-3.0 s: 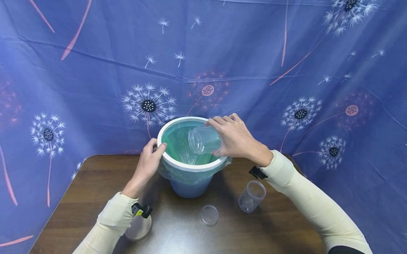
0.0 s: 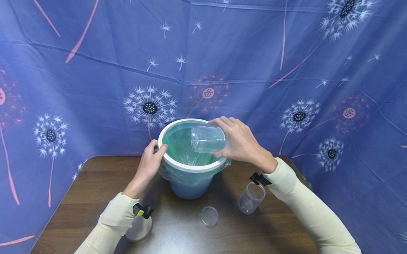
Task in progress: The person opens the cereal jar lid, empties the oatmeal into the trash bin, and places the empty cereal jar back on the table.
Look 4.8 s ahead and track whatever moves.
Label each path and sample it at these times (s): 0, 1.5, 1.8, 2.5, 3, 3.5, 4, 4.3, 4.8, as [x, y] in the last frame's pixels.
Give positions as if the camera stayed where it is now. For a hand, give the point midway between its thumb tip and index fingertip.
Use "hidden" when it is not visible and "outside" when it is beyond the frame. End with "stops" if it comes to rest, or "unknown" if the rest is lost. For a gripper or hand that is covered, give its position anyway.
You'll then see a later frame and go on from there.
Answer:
large clear plastic cereal jar: [210, 139] [220, 148] [223, 154] [225, 174] [219, 189] [209, 197] [199, 203] [196, 205] [195, 207]
right hand: [214, 140] [224, 150] [227, 156] [224, 175] [216, 191] [206, 201] [196, 207] [193, 210] [192, 211]

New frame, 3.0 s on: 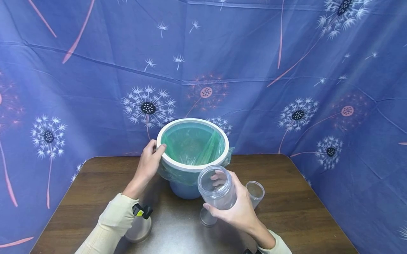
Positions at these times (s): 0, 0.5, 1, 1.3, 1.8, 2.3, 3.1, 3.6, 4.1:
large clear plastic cereal jar: [218, 188] [208, 197] [198, 203] [195, 205] [194, 207] [191, 210] [184, 215] stops
right hand: [214, 190] [204, 200] [194, 207] [191, 209] [191, 211] [187, 214] [181, 218] stops

